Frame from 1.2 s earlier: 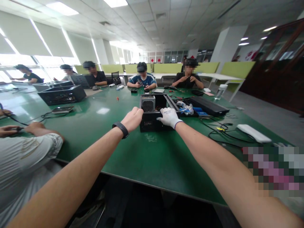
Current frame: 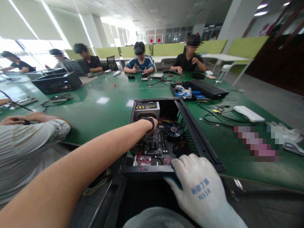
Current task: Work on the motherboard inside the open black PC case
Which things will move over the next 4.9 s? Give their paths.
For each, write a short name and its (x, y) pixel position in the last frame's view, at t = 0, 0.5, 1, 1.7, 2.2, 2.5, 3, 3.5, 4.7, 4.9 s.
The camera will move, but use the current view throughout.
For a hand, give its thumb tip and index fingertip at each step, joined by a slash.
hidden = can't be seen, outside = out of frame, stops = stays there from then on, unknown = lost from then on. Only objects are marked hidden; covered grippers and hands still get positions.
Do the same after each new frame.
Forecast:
open black PC case: (165, 138) (166, 138) (166, 138) (166, 138) (166, 137) (166, 137) (166, 138) (165, 137) (154, 98) (154, 96)
left hand: (146, 138)/(151, 133) (149, 140)/(152, 132) (154, 141)/(152, 132) (153, 141)/(153, 133) (153, 140)/(152, 133) (154, 140)/(152, 132) (153, 140)/(153, 133) (150, 140)/(151, 134) (147, 91)/(142, 97) (143, 95)/(139, 101)
right hand: (171, 175)/(174, 169) (170, 175)/(175, 169) (170, 174)/(175, 168) (170, 176)/(175, 169) (170, 175)/(174, 167) (170, 175)/(174, 167) (169, 175)/(174, 168) (170, 175)/(174, 167) (156, 100)/(159, 95) (157, 98)/(159, 93)

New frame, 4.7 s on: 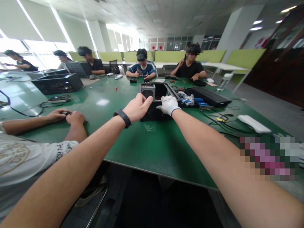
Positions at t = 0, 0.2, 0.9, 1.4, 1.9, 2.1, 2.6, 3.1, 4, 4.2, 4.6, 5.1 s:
open black PC case: (157, 103) (157, 101) (163, 120) (170, 145) stops
left hand: (152, 97)/(146, 103) (147, 101)/(142, 106) (155, 105)/(151, 104) (157, 142)/(157, 136) (151, 149)/(153, 137) stops
right hand: (159, 106)/(162, 101) (160, 104)/(162, 99) (165, 134)/(169, 128) (177, 187)/(181, 180) (177, 190)/(182, 183) (178, 190)/(182, 183) (178, 189)/(181, 181) stops

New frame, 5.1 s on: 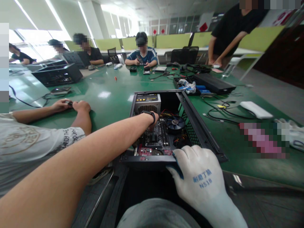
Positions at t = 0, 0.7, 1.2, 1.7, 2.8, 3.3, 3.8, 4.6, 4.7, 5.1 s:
open black PC case: (167, 129) (166, 129) (166, 130) (162, 113) (156, 91) (162, 117) (166, 130) stops
right hand: (172, 164)/(175, 157) (172, 165)/(175, 156) (170, 164)/(176, 159) (163, 130)/(171, 125) (156, 100)/(160, 94) (164, 137)/(171, 130) (171, 165)/(177, 160) (170, 165)/(176, 158) stops

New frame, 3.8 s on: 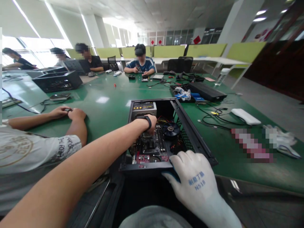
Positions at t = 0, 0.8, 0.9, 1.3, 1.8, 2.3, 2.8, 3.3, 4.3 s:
left hand: (153, 137)/(152, 130) (148, 140)/(149, 131) (146, 140)/(149, 131) (145, 139)/(148, 131) (145, 139)/(148, 132) (152, 140)/(150, 131) (147, 140)/(149, 132) stops

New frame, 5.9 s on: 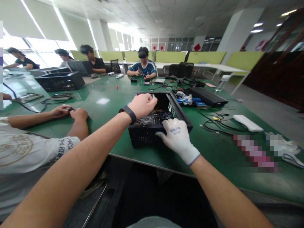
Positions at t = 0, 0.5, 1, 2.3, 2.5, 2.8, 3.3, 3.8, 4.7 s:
open black PC case: (158, 120) (152, 98) (153, 101) (171, 137) stops
left hand: (157, 99)/(152, 107) (146, 106)/(142, 114) (139, 111)/(138, 108) (154, 141)/(155, 133) (153, 141)/(154, 133) (153, 141)/(153, 133) stops
right hand: (157, 132)/(165, 128) (154, 102)/(157, 97) (154, 106)/(158, 102) (172, 170)/(177, 164) stops

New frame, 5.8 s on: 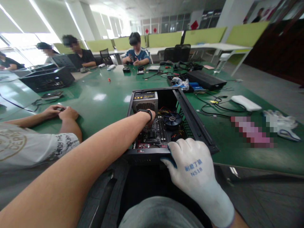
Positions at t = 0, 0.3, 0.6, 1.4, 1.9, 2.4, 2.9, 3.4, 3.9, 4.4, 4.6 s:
open black PC case: (164, 125) (165, 125) (165, 125) (165, 125) (165, 125) (165, 124) (160, 120) (150, 90) (150, 85) (151, 89) (153, 94)
right hand: (167, 157)/(171, 150) (167, 156)/(171, 150) (167, 156)/(171, 150) (167, 157)/(172, 151) (167, 157)/(172, 151) (168, 156)/(172, 150) (164, 142)/(171, 136) (153, 96)/(157, 90) (153, 88)/(155, 83) (151, 96)/(156, 90) (152, 102)/(158, 96)

